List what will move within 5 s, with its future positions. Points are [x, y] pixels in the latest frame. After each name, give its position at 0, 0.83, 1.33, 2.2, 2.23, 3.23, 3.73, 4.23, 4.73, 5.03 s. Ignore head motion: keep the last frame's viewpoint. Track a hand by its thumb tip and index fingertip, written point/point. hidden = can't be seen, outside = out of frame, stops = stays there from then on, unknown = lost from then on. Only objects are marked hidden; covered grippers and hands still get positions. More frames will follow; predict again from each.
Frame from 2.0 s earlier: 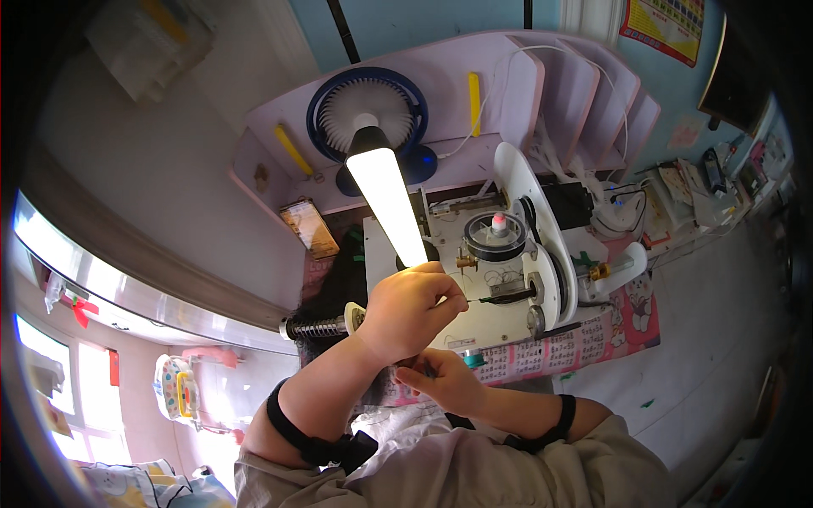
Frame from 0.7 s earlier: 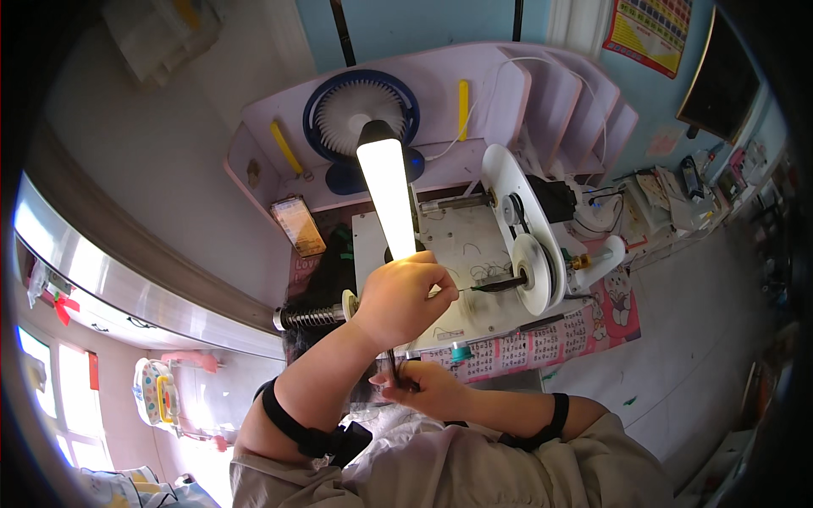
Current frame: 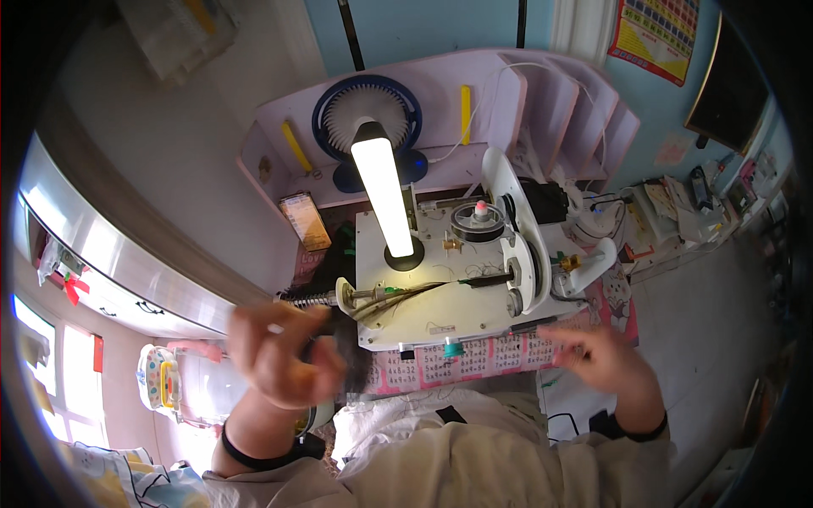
dark hair strand: [438, 284] [465, 281] stops
blue-handled scissors: hidden hidden hidden [521, 182] [520, 182] [525, 329] [485, 361] [454, 246] [468, 329] [484, 373]
white winding wheel with black thread spool: [506, 248] [504, 249] [502, 240] [510, 290] [510, 290] [513, 243] stops
left hand: [339, 337]/[336, 309] [453, 272]/[440, 254] [457, 289]/[453, 284] [456, 295]/[450, 292] [456, 293]/[450, 290] [460, 310]/[458, 304] [448, 314]/[453, 301] [450, 282]/[445, 272] [448, 319]/[447, 315] [444, 318]/[451, 310]
right hand: [552, 359]/[543, 336] [497, 253]/[506, 222] [488, 239]/[498, 207] [491, 247]/[436, 220] [487, 248]/[433, 222] [491, 326]/[484, 309] [456, 345]/[457, 349] [443, 246]/[435, 248] [452, 307]/[446, 311] [449, 379]/[457, 380]

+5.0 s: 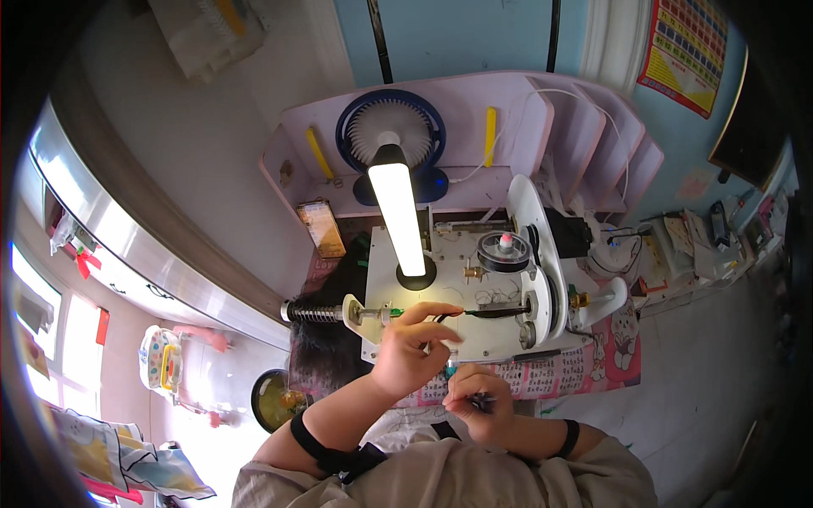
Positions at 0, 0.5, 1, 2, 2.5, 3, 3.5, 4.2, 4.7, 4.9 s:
dark hair strand: [467, 312] [468, 314] [455, 315] [462, 312] [465, 311] [465, 310] [462, 313] [439, 316] [465, 311] [469, 310]
blue-handled scissors: [480, 401] [488, 375] [493, 337] [504, 353] [483, 362] [501, 407] [508, 360] [522, 361] [500, 375] [500, 406]
left hand: [448, 342]/[456, 336] [447, 324]/[450, 319] [435, 328]/[444, 343] [434, 322]/[448, 331] [460, 321]/[458, 302] [425, 317]/[436, 350] [448, 325]/[440, 322] [209, 368]/[218, 364] [442, 349]/[464, 326] [446, 339]/[468, 319]
right hand: [445, 403]/[453, 405] [470, 369]/[477, 366] [464, 328]/[464, 326] [475, 337]/[481, 336] [470, 349]/[470, 347] [467, 406]/[475, 404] [469, 359]/[474, 357] [487, 363]/[490, 361] [467, 374]/[471, 372] [463, 407]/[469, 404]

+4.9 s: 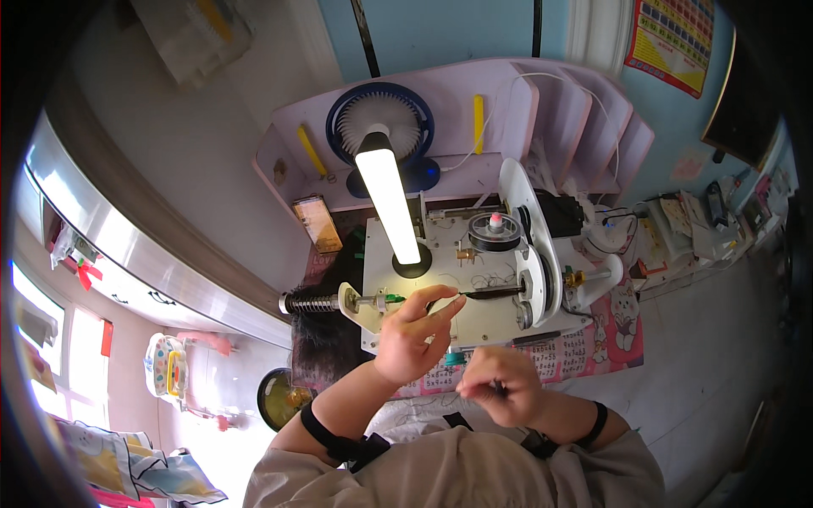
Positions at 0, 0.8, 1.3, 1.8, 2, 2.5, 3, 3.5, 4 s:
blue-handled scissors: [499, 389] [462, 280] [479, 405] [458, 262] [462, 339] [470, 326] [454, 260] [472, 349] [462, 261]
left hand: [442, 324]/[462, 303] [447, 298]/[445, 297] [445, 330]/[459, 320] [451, 287]/[448, 286] [448, 331]/[445, 323] [454, 305]/[455, 285] [451, 288]/[447, 282] [440, 328]/[443, 325] [450, 297]/[445, 279]
right hand: [461, 391]/[467, 387] [444, 277]/[441, 285] [445, 393]/[452, 397] [446, 268]/[441, 269] [458, 309]/[453, 314] [454, 318]/[460, 318] [436, 262]/[437, 267] [459, 328]/[459, 329] [447, 259]/[445, 265]

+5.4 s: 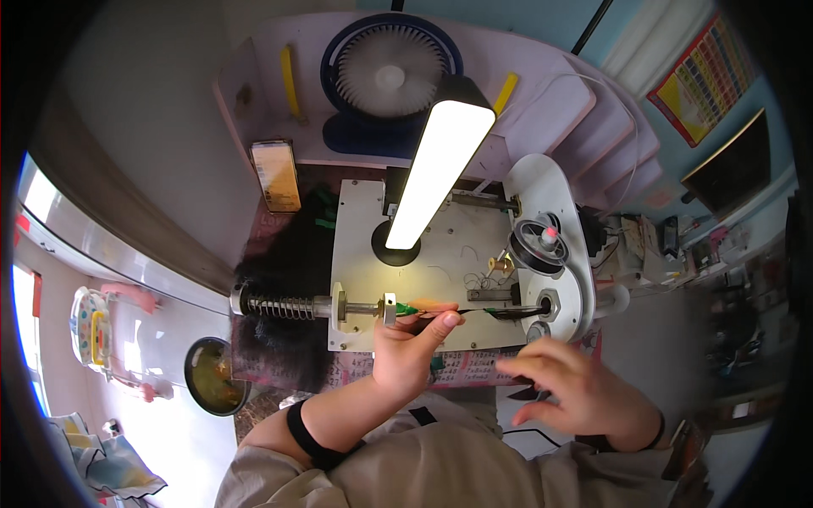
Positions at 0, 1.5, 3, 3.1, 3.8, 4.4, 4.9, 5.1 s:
dark hair strand: [466, 310] [489, 310] [462, 320] [470, 326] [609, 284] hidden hidden hidden
blue-handled scissors: [533, 394] [517, 339] hidden hidden hidden hidden hidden hidden
left hand: [452, 317]/[451, 306] [479, 316]/[487, 300] [489, 325]/[490, 287] [485, 340]/[482, 293] [303, 376]/[287, 367] [239, 308]/[226, 304] [275, 328]/[254, 327] [271, 324]/[255, 324]
right hand: [516, 420]/[510, 372] [511, 333]/[510, 303] [517, 351]/[525, 352] [518, 372]/[526, 371] [610, 294]/[612, 293] [614, 314]/[616, 311] [607, 328]/[606, 316] [597, 341]/[593, 329]

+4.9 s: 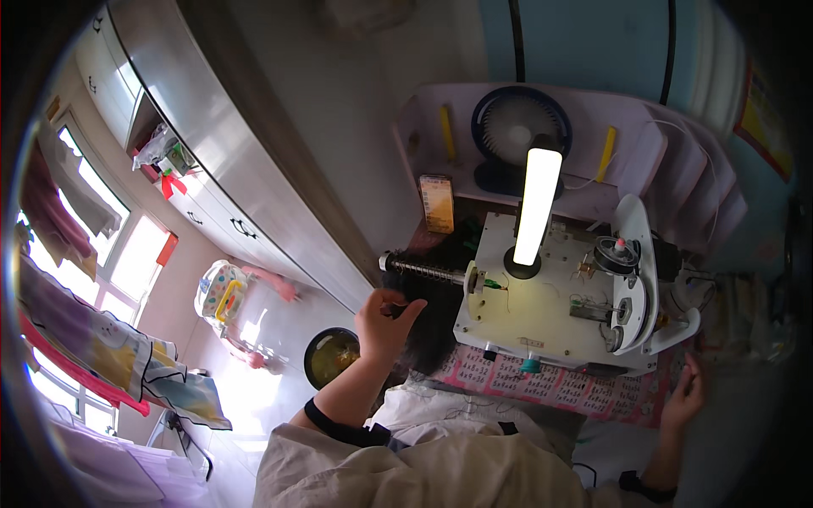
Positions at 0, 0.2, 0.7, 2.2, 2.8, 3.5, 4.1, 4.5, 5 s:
blue-handled scissors: hidden hidden [624, 408] [581, 326] [578, 331] [577, 342] [578, 332] [573, 337] [564, 344]
left hand: [416, 303]/[399, 301] [414, 299]/[401, 298] [474, 400]/[475, 396] [537, 320]/[545, 332] [557, 312]/[566, 305] [553, 310]/[557, 308] [551, 310]/[552, 310] [536, 316]/[538, 315] [545, 311]/[548, 311]
right hand: [689, 368]/[691, 356] [674, 372]/[672, 360] [608, 391]/[610, 379] [560, 323]/[570, 316] [559, 312]/[569, 300] [560, 323]/[564, 316] [557, 311]/[566, 307] [551, 314]/[565, 309] [553, 328]/[551, 326]

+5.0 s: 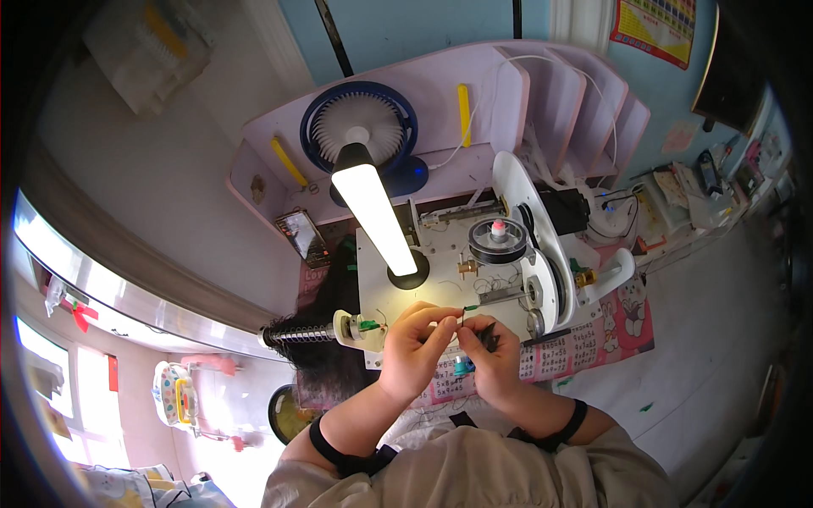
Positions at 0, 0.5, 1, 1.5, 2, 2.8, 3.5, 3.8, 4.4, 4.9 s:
blue-handled scissors: [483, 343] [486, 345] [485, 348] [490, 342] [475, 347] [483, 349] [475, 347] [468, 345] [467, 341] [477, 327]
spring-loaded metal rod with green tip: [316, 333] [316, 333] [316, 333] [316, 333] [316, 333] [316, 333] [316, 333] [316, 333] [345, 333] [344, 332]
left hand: [447, 319]/[450, 317] [460, 322]/[464, 322] [459, 326]/[463, 325] [449, 338]/[449, 337] [387, 326]/[368, 302] [383, 331]/[375, 334] [434, 370]/[425, 377] [333, 367]/[280, 350] [359, 340]/[294, 340] [358, 342]/[304, 342]
right hand: [463, 332]/[461, 330] [474, 330]/[463, 338] [477, 329]/[466, 337] [482, 317]/[480, 317] [449, 335]/[454, 334] [454, 336]/[456, 338] [445, 338]/[448, 340] [440, 333]/[437, 323] [441, 324]/[438, 302] [451, 314]/[449, 298]

